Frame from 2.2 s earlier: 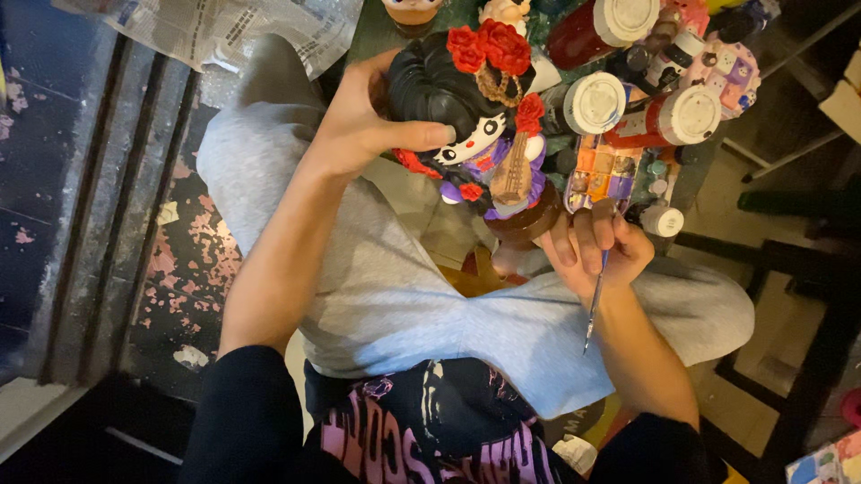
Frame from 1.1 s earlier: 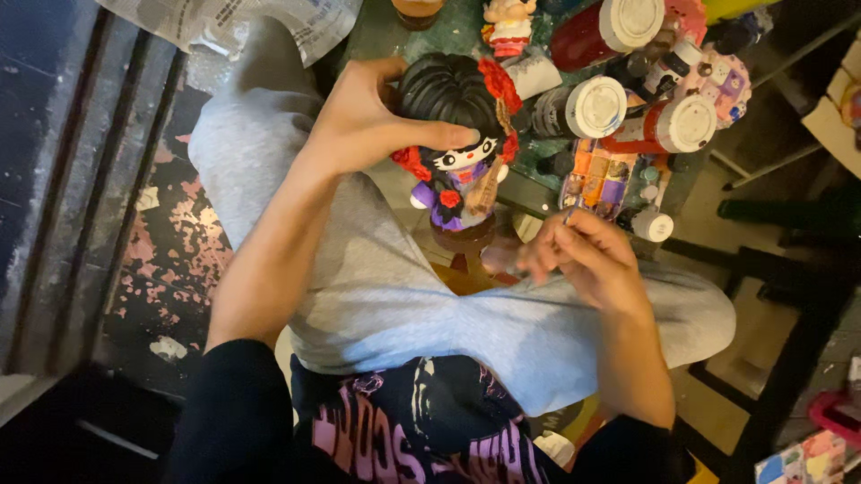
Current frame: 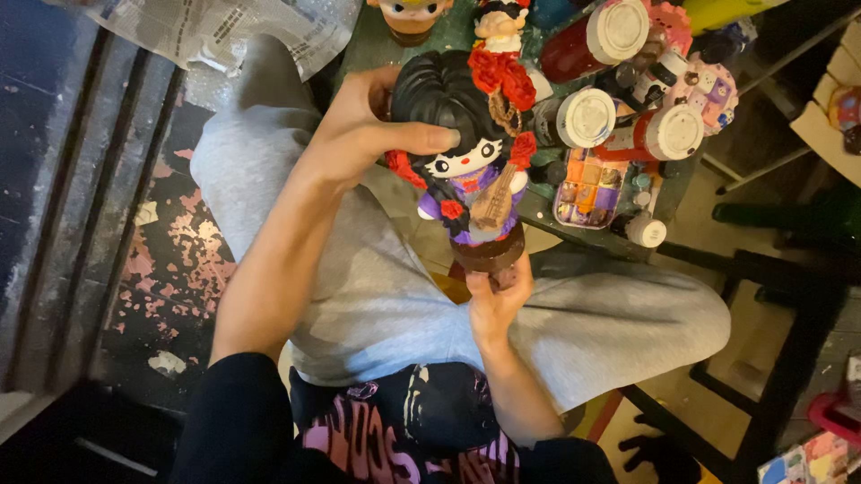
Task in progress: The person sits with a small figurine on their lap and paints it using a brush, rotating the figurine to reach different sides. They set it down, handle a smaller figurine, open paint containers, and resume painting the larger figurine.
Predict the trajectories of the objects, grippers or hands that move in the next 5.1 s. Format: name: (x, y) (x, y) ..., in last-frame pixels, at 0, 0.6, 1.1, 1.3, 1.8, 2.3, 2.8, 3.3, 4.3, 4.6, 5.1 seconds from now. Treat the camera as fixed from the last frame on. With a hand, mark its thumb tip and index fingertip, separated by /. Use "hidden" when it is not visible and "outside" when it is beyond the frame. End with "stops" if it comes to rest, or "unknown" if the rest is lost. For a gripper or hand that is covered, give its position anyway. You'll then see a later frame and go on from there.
black-haired doll figurine with red roses: (465, 159) (482, 148) (492, 139) (489, 138) (537, 139) (537, 145) (512, 141) (487, 149) (465, 147) (464, 150) (458, 152)
thin blue paintbrush: hidden hidden hidden hidden (461, 286) (464, 291) (538, 254) (515, 261) (504, 250) (503, 250) (497, 249)
left hand: (444, 142)/(446, 103) (421, 99)/(429, 103) (405, 60)/(434, 87) (414, 46)/(439, 83) (408, 95)/(413, 69) (437, 94)/(447, 89) (405, 43)/(457, 83) (439, 135)/(455, 103) (439, 140)/(445, 99) (440, 142)/(445, 99) (436, 150)/(441, 79)
right hand: (473, 274)/(500, 232) (505, 232)/(490, 229) (515, 230)/(473, 202) (520, 227)/(476, 201) (546, 218)/(472, 213) (551, 223)/(472, 219) (511, 239)/(509, 234) (481, 244)/(502, 220) (476, 245)/(489, 210) stops

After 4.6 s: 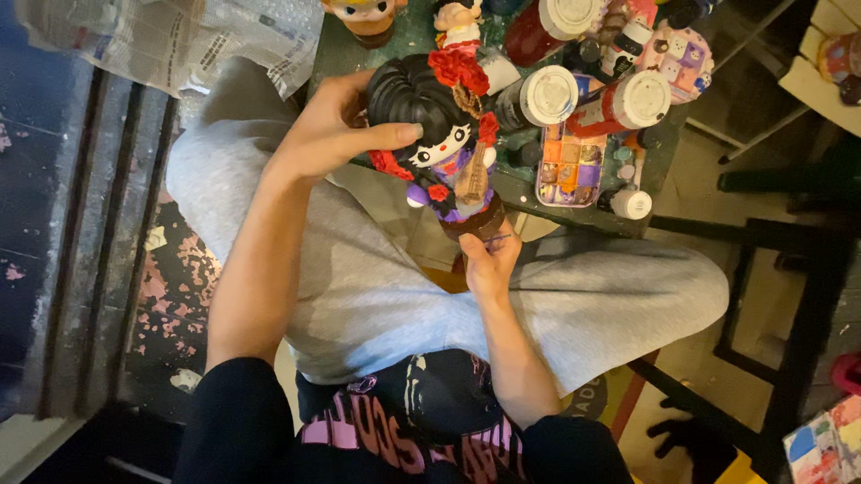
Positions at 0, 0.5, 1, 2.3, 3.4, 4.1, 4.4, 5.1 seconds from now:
black-haired doll figurine with red roses: (441, 144) (436, 146) (401, 116) (387, 91) stops
thin blue paintbrush: (495, 239) (489, 239) hidden hidden (485, 295) (495, 288) (499, 285) (620, 272)
small white paint bottle with dark label: (627, 203) (627, 203) (627, 203) (627, 203) (449, 267) (452, 264) (445, 267) (474, 213)
small white bottle cap: (639, 204) (639, 204) (639, 204) (639, 204) (468, 270) (479, 268) (477, 272) (569, 170)
left hand: (412, 136)/(415, 95) (408, 144)/(408, 76) (403, 150)/(373, 59) (351, 146)/(282, 31) (455, 300)/(455, 278) (446, 296)/(455, 281) (433, 297)/(439, 278) (487, 247)/(490, 206)
right hand: (465, 237)/(475, 201) (463, 238)/(472, 202) (486, 222)/(502, 197) (614, 213)/(657, 193) (477, 294)/(471, 248) (486, 310)/(482, 259) (481, 296)/(478, 253) (566, 188)/(576, 154)

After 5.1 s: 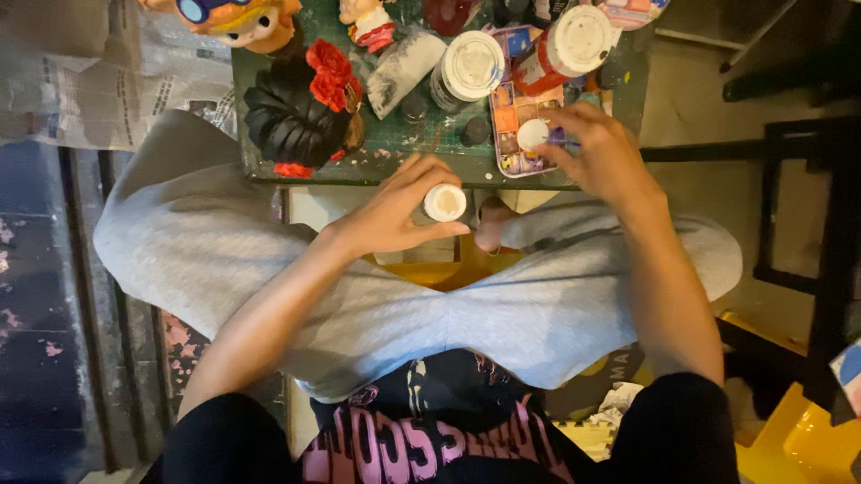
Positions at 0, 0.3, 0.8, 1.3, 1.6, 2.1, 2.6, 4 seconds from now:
thin blue paintbrush: (600, 235) (665, 213) (566, 276) (523, 245) (519, 241) (518, 241) (618, 200) (507, 239)
small white paint bottle with dark label: (443, 204) (448, 212) (452, 214) stops
right hand: (536, 153)/(538, 114) (625, 156)/(594, 144) (573, 317)/(534, 256) (481, 251)/(496, 227) (473, 243)/(490, 222) (471, 242)/(489, 222) (712, 164)/(619, 219) (464, 236)/(483, 221)

